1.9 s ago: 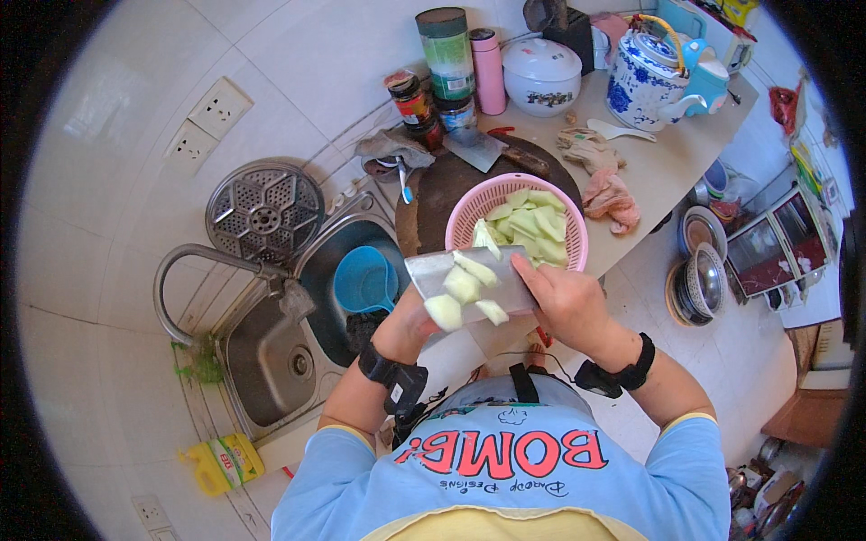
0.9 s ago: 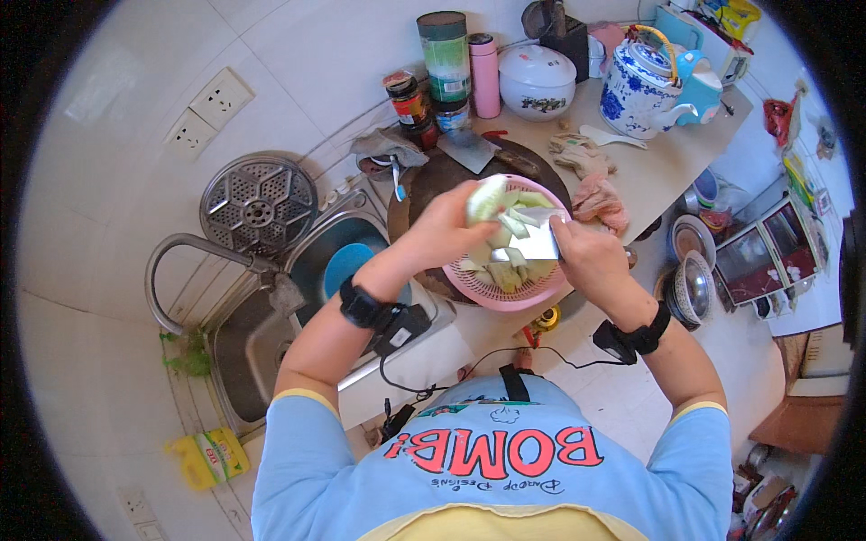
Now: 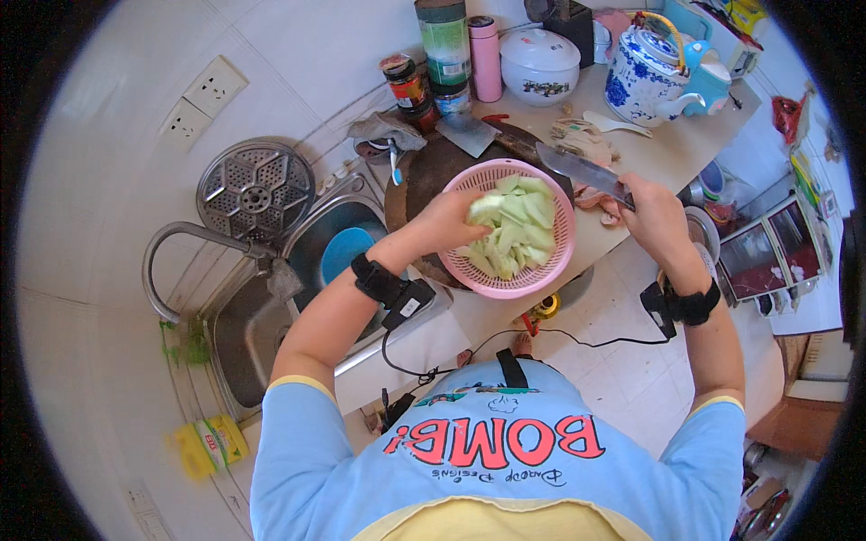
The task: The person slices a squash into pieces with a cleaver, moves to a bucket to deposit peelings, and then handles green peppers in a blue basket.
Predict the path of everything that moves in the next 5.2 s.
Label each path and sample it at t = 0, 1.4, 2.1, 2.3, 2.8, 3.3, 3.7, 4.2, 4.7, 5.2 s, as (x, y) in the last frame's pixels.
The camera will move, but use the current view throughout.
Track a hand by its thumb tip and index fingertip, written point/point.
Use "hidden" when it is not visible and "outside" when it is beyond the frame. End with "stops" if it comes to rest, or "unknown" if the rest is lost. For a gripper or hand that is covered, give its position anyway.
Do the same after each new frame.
steel cleaver: (579, 169) (588, 194) (755, 330) (767, 409) (785, 459) hidden hidden hidden hidden hidden
peeled squash core pieces: (484, 208) (439, 180) (695, 308) (742, 366) (785, 412) (820, 396) hidden hidden hidden hidden
left hand: (487, 228)/(489, 202) (441, 202)/(438, 198) (702, 319)/(706, 307) (743, 377)/(743, 370) (787, 418)/(784, 415) (821, 400)/(818, 401) unknown
right hand: (624, 207)/(619, 176) (610, 241)/(610, 229) (729, 363)/(723, 359) (743, 426)/(736, 425) (771, 463)/(767, 465) (810, 436)/(807, 436) unknown

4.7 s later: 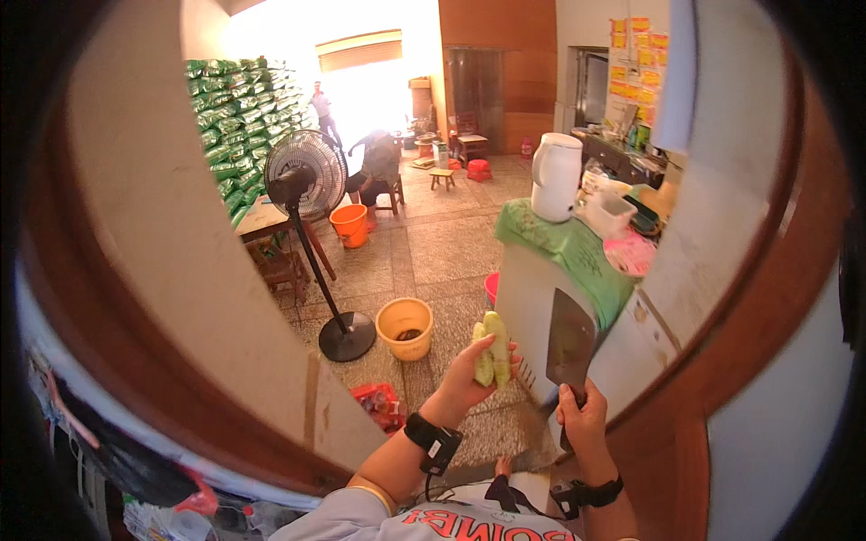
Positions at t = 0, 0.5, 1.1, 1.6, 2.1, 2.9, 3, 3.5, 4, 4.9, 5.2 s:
steel cleaver: (570, 344) (465, 200) (459, 136) (437, 125) (458, 127) (430, 117) (427, 114) (424, 113) (414, 111) (398, 105) (399, 106)
peeled squash core pieces: (491, 349) (425, 243) (416, 175) (413, 148) (431, 136) (417, 124) (414, 121) (408, 121) (402, 118) (387, 114) (387, 115)
left hand: (489, 337)/(507, 344) (419, 233)/(432, 235) unknown
right hand: (563, 390)/(562, 391) (473, 223)/(472, 225) (457, 150)/(455, 151) (439, 135)/(440, 137) (456, 133)/(457, 135) (433, 120)/(433, 122) (430, 118)/(430, 119) (426, 116)/(427, 117) (417, 113)/(417, 114) (402, 108)/(401, 109) (401, 108)/(401, 109)

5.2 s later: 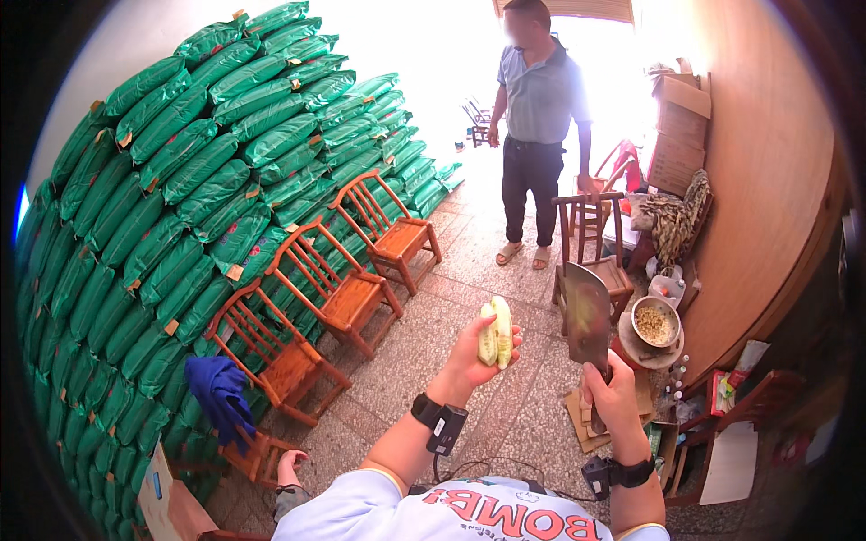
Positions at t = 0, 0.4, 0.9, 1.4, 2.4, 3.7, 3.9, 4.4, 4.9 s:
steel cleaver: (587, 316) (621, 336) (692, 312) (705, 294) (703, 291) (691, 290) (683, 289) (665, 288) (659, 292)
peeled squash core pieces: (495, 333) (515, 322) (592, 259) (636, 231) (674, 205) (690, 243) (680, 260) (664, 303) (653, 292)
left hand: (490, 317)/(510, 319) (511, 305)/(530, 311) (591, 245)/(603, 253) (638, 220)/(646, 231) (680, 199)/(683, 209) (695, 241)/(695, 254) (683, 259)/(682, 270) (661, 291)/(663, 296) (653, 294)/(654, 299)
right hand: (587, 368)/(584, 361) (619, 373)/(620, 372) (683, 333)/(682, 337) (696, 310)/(693, 314) (684, 292)/(681, 296) (674, 280)/(669, 283) (668, 275)/(666, 279) (647, 290)/(661, 293) (641, 294)/(651, 296)

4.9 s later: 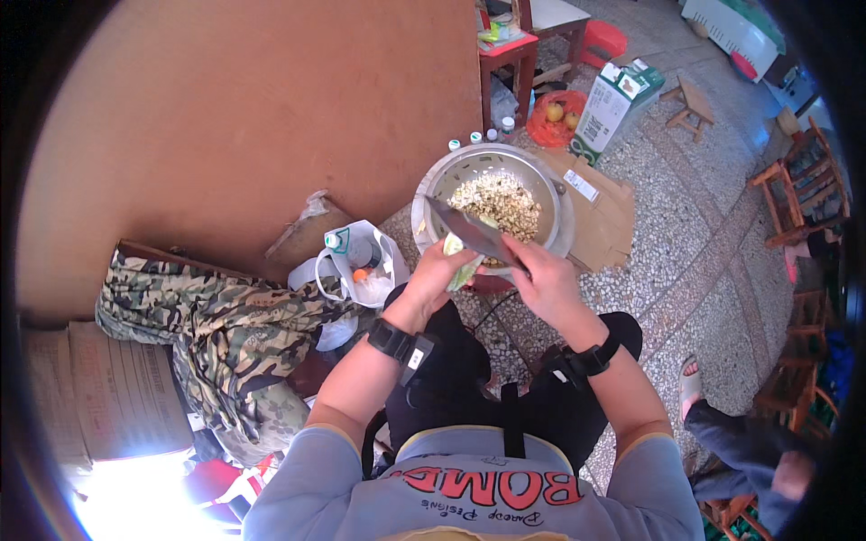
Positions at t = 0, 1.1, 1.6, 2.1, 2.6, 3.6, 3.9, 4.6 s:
steel cleaver: (472, 233) (479, 230) (471, 228) (473, 229) (486, 226) (508, 226) (464, 236) (500, 224)
right hand: (520, 273)/(514, 240) (520, 262)/(518, 237) (518, 266)/(515, 239) (521, 268)/(518, 243) (523, 266)/(521, 248) (532, 271)/(531, 248) (510, 277)/(506, 247) (527, 266)/(526, 248)

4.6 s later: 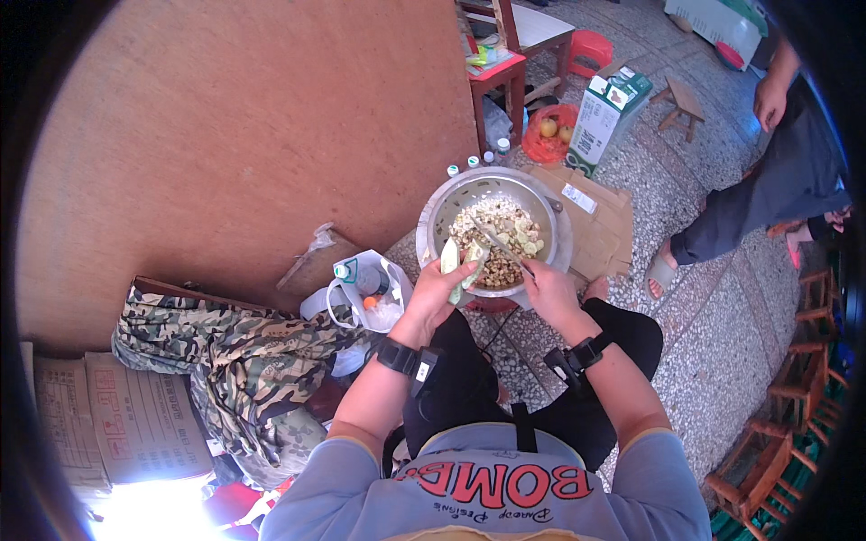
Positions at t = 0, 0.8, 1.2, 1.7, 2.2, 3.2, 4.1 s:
steel cleaver: (497, 241) (462, 261) (495, 247) (495, 249) (496, 253) (461, 260) (464, 258)
peeled squash core pieces: (461, 265) (452, 285) (453, 267) (455, 266) (453, 263) (462, 286) (465, 283)
right hand: (526, 279)/(523, 262) (508, 292)/(503, 266) (525, 284)/(522, 266) (521, 284)/(520, 267) (522, 287)/(520, 271) (505, 295)/(502, 266) (506, 295)/(500, 263)

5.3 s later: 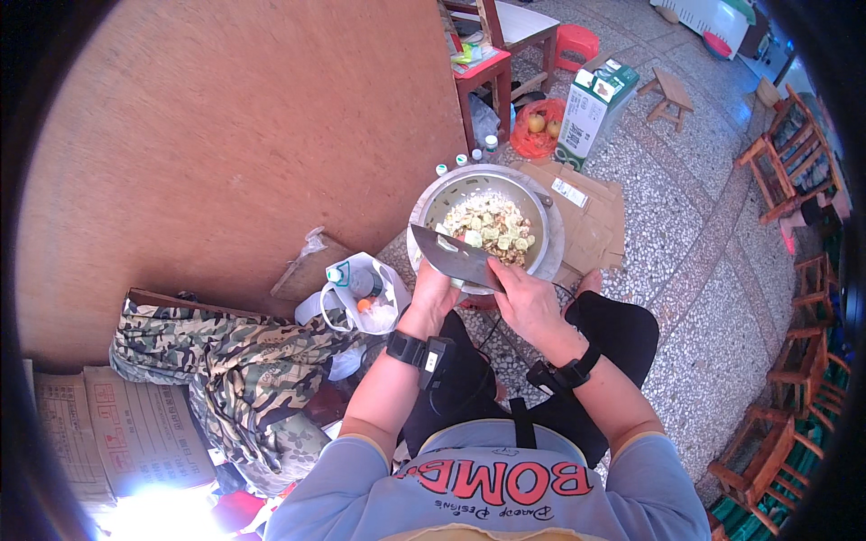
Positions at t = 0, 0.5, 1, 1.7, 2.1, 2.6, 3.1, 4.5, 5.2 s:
steel cleaver: (453, 257) (486, 240) (458, 253) (488, 241) (495, 226) (485, 241) (486, 244) (480, 245) (454, 265)
peeled squash core pieces: (456, 283) (445, 254) (461, 279) (449, 251) (461, 248) (469, 259) (468, 260) (467, 263) hidden
left hand: (459, 241)/(463, 235) (460, 249)/(459, 243) (464, 243)/(464, 235) (464, 245)/(463, 238) (462, 237)/(473, 238) (476, 259)/(479, 246) (479, 261)/(482, 253) (478, 267)/(481, 266) (473, 267)/(475, 270)
right hand: (497, 295)/(496, 261) (516, 281)/(516, 259) (502, 293)/(500, 259) (519, 282)/(518, 261) (525, 269)/(525, 252) (515, 280)/(512, 255) (515, 278)/(513, 255) (514, 280)/(512, 258) (502, 289)/(496, 264)

